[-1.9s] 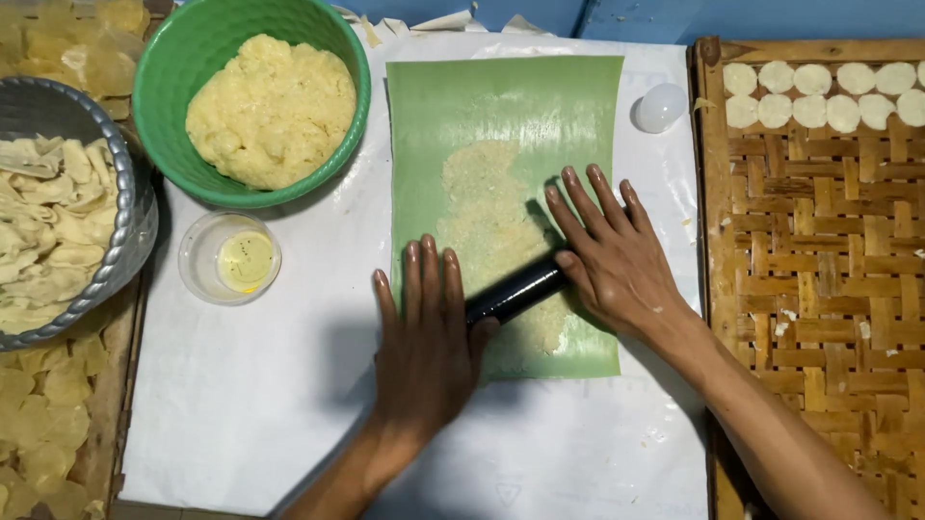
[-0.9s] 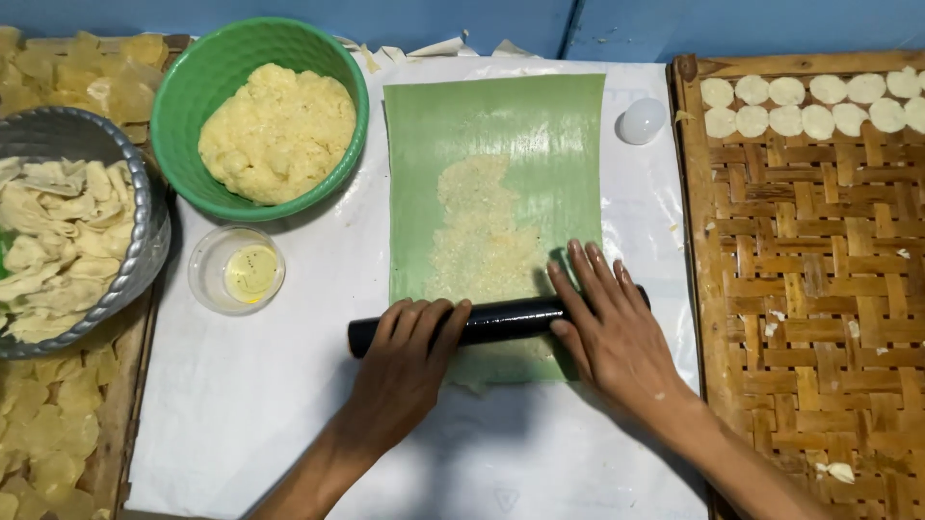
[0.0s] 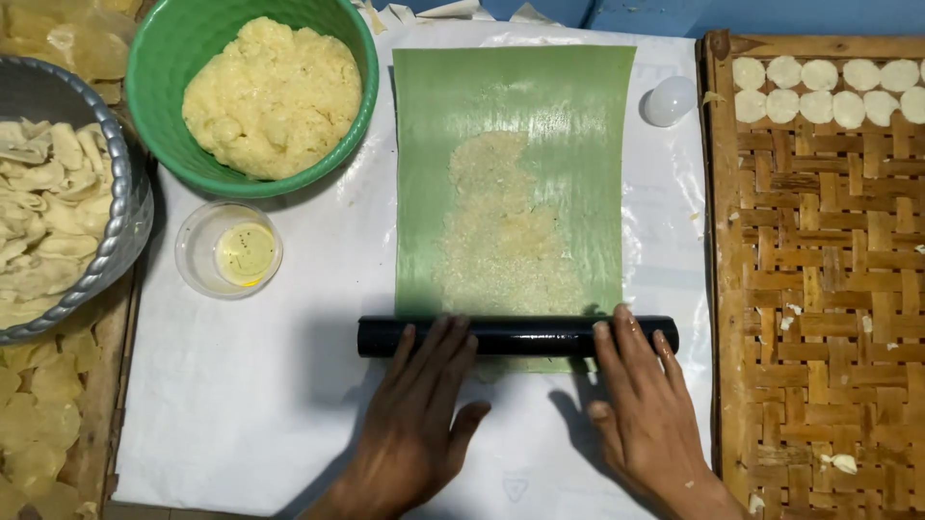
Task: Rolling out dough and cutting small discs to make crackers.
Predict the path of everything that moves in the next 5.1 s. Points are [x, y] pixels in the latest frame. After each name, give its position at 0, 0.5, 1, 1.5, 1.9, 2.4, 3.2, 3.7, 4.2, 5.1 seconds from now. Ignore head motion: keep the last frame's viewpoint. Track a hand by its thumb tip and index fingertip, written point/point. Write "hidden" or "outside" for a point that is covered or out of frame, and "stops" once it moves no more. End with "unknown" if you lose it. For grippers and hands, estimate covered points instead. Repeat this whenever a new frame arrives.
black rolling pin: [517, 337] [515, 324] [511, 345] [517, 299] [514, 325] [521, 263] [521, 259] [527, 198] [515, 234] [504, 235]
green banana leaf sheet: [510, 207] [510, 207] [510, 207] [510, 207] [510, 207] [510, 207] [510, 207] [510, 207] [510, 207] [502, 275]
thin flattened dough sheet: [506, 243] [506, 243] [506, 243] [506, 243] [506, 243] [506, 243] [506, 243] [506, 243] [506, 264] [509, 323]
left hand: [484, 398]/[476, 343] [485, 310]/[454, 243] [483, 364]/[491, 321] [504, 265]/[483, 198] [496, 338]/[477, 275] [513, 269]/[483, 202] [470, 278]/[467, 234] [489, 157]/[470, 104] [483, 252]/[476, 196] [469, 203]/[435, 151]
right hand: [593, 402]/[603, 326] [570, 295]/[582, 230] [575, 346]/[585, 282] [575, 261]/[590, 198] [570, 330]/[602, 261] [554, 270]/[577, 204] [550, 259]/[579, 193] [508, 153]/[522, 102] [507, 85]/[500, 61] [511, 209]/[513, 153]

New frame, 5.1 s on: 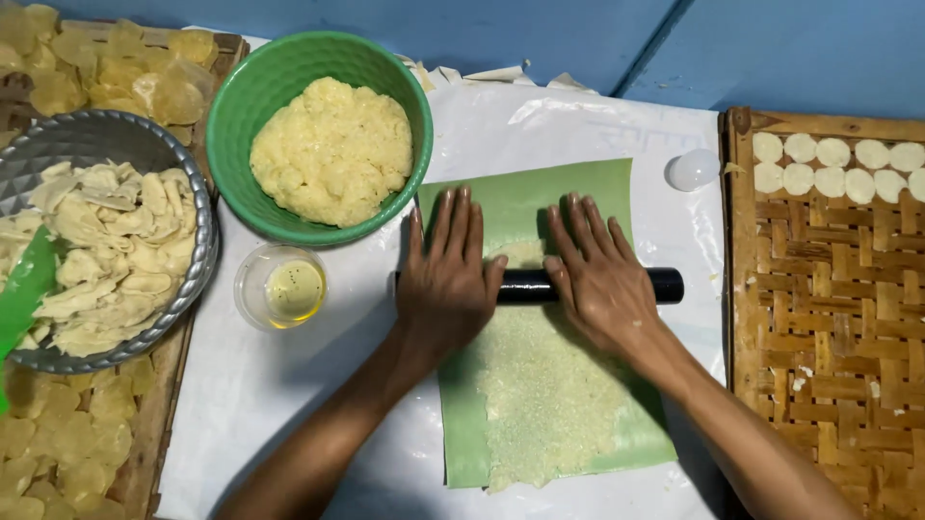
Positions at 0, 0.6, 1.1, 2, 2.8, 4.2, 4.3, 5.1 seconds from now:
black rolling pin: [538, 286] [531, 293] [533, 300] [514, 427] [528, 367] [525, 287] [523, 275] [525, 329]
left hand: [508, 254]/[479, 206] [514, 278]/[484, 218] [526, 319]/[490, 239] [458, 452]/[463, 406] [454, 387]/[494, 350] [502, 246]/[470, 194] [499, 217]/[463, 161] [516, 354]/[506, 301]
right hand: [545, 262]/[549, 210] [536, 275]/[549, 219] [548, 284]/[558, 222] [581, 323]/[553, 309] [618, 372]/[616, 336] [549, 230]/[557, 183] [554, 200]/[564, 150] [585, 300]/[594, 240]

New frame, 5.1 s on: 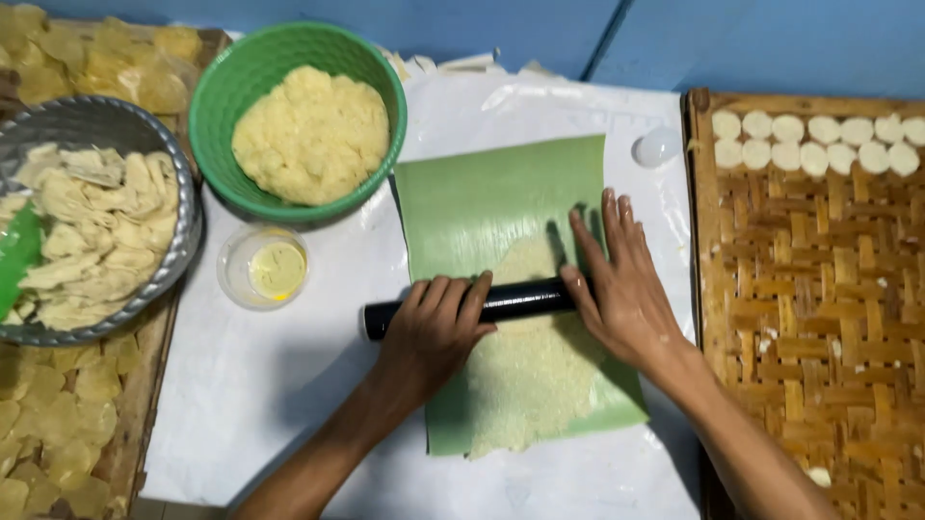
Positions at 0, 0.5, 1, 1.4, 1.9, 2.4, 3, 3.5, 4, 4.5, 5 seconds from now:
black rolling pin: [506, 302] [514, 309] [528, 360] [519, 340] [528, 365] [529, 358] [499, 356] [498, 303] [492, 292] [485, 277] [480, 245]
left hand: [498, 327]/[487, 275] [508, 280]/[471, 225] [516, 433]/[507, 376] [479, 373]/[481, 323] [510, 375]/[478, 317] [511, 389]/[489, 321] [454, 386]/[458, 341] [475, 305]/[441, 249] [488, 298]/[449, 236] [495, 304]/[459, 245] [470, 281]/[440, 226]
right hand: [562, 272]/[570, 215] [547, 267]/[567, 206] [589, 414]/[592, 352] [621, 337]/[619, 277] [561, 341]/[560, 283] [565, 349]/[579, 284] [664, 364]/[683, 327] [540, 280]/[546, 227] [533, 255]/[547, 198] [520, 259]/[523, 202] [538, 235]/[542, 203]

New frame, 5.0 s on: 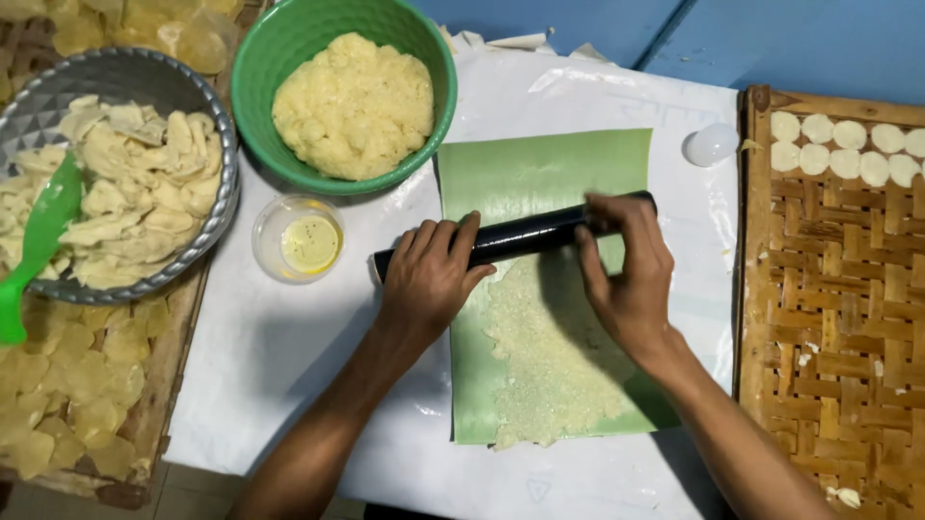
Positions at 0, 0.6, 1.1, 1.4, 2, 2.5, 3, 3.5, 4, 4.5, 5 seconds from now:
black rolling pin: [515, 237] [472, 288] [456, 295] [497, 197] [499, 185] [445, 153] [451, 151] [454, 149] [450, 142] stops
left hand: [500, 272]/[476, 214] [453, 331]/[418, 288] [448, 348]/[430, 332] [490, 238]/[481, 252] [498, 224]/[489, 246] [443, 162]/[449, 189] [449, 158]/[451, 188] [452, 162]/[455, 192] [449, 155]/[451, 186] [453, 156]/[453, 182] [446, 151]/[452, 181]
right hand: [578, 231]/[587, 199] [493, 352]/[480, 335] [567, 200]/[566, 172] [422, 100]/[421, 81] [371, 63]/[366, 19] [371, 71]/[355, 11] [376, 72]/[375, 35] [408, 63]/[387, 46] [374, 81]/[361, 40] [371, 71]/[373, 18] [375, 20]/[396, 5]

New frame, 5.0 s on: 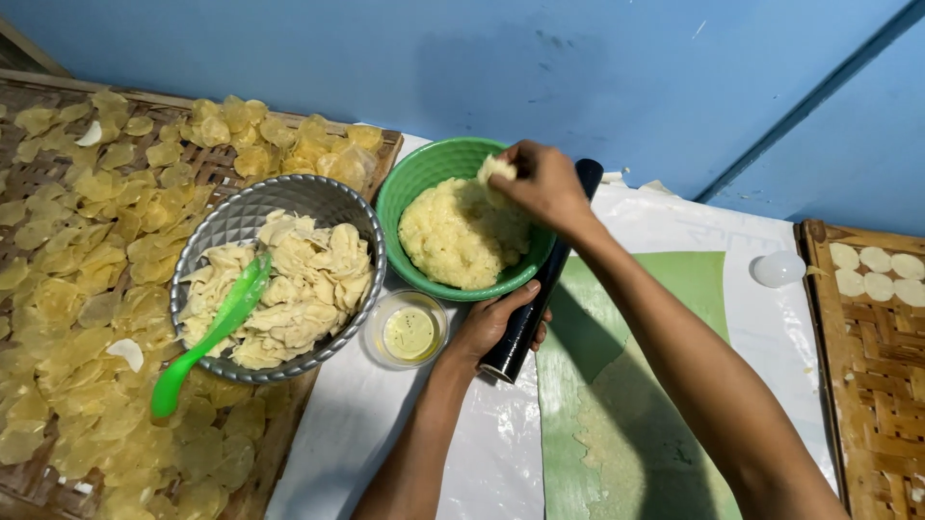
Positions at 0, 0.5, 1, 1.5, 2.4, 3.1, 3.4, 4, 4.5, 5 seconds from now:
black rolling pin: [543, 272] [548, 281] [564, 294] [593, 298] [569, 290] [650, 380] [643, 393] [642, 418] [645, 400] [643, 421]
small lump of dough: [496, 172] [603, 255] [712, 380] [680, 377] [670, 372] [642, 389] stops
left hand: [542, 282]/[543, 306] [559, 306]/[550, 312] [571, 345]/[544, 322] [589, 362]/[565, 320] [575, 347]/[542, 314] [614, 424]/[602, 367] [624, 423]/[629, 374] [625, 436]/[625, 383] [631, 390]/[612, 323] [619, 444]/[627, 396]
right hand: [486, 181]/[500, 170] [599, 281]/[604, 236] [735, 394]/[737, 369] [740, 345]/[740, 325] [688, 393]/[687, 366] [686, 422]/[689, 409] [682, 378]/[681, 349] [671, 404]/[671, 351] [669, 364]/[678, 306] [680, 407]/[691, 347]

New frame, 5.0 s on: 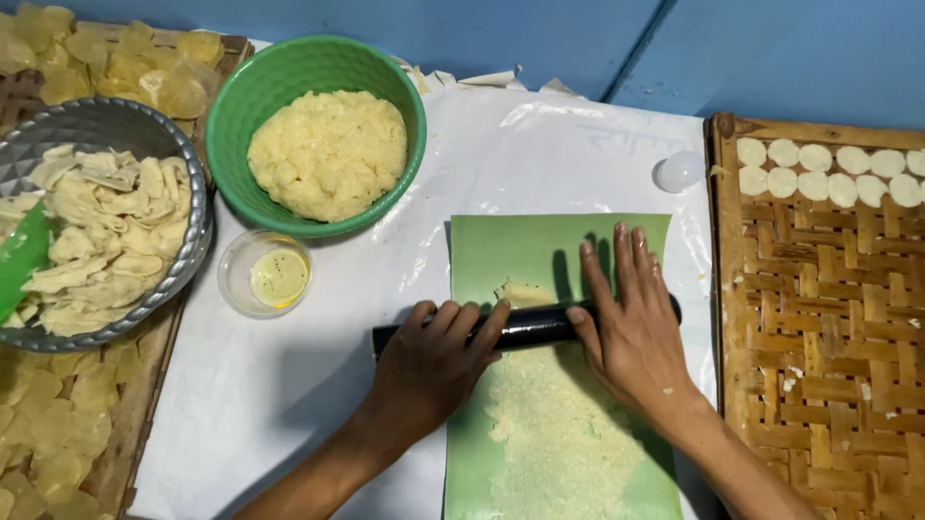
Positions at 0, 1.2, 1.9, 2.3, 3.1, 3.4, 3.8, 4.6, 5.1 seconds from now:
black rolling pin: [526, 328] [527, 335] [528, 323] [519, 289] [518, 266] [540, 267] [547, 276] [556, 251] [564, 283]
left hand: [501, 352]/[510, 304] [505, 356]/[501, 302] [505, 342]/[513, 296] [503, 318]/[501, 267] [521, 294]/[482, 243] [506, 298]/[506, 250] [515, 291]/[523, 248] [513, 264]/[504, 215] [510, 296]/[521, 254]
right hand: [566, 310]/[582, 245] [562, 314]/[576, 250] [576, 307]/[587, 248] [552, 259]/[550, 208] [523, 169]/[540, 130] [579, 229]/[583, 189] [577, 269]/[580, 221] [608, 212]/[623, 174] [584, 290]/[597, 235]

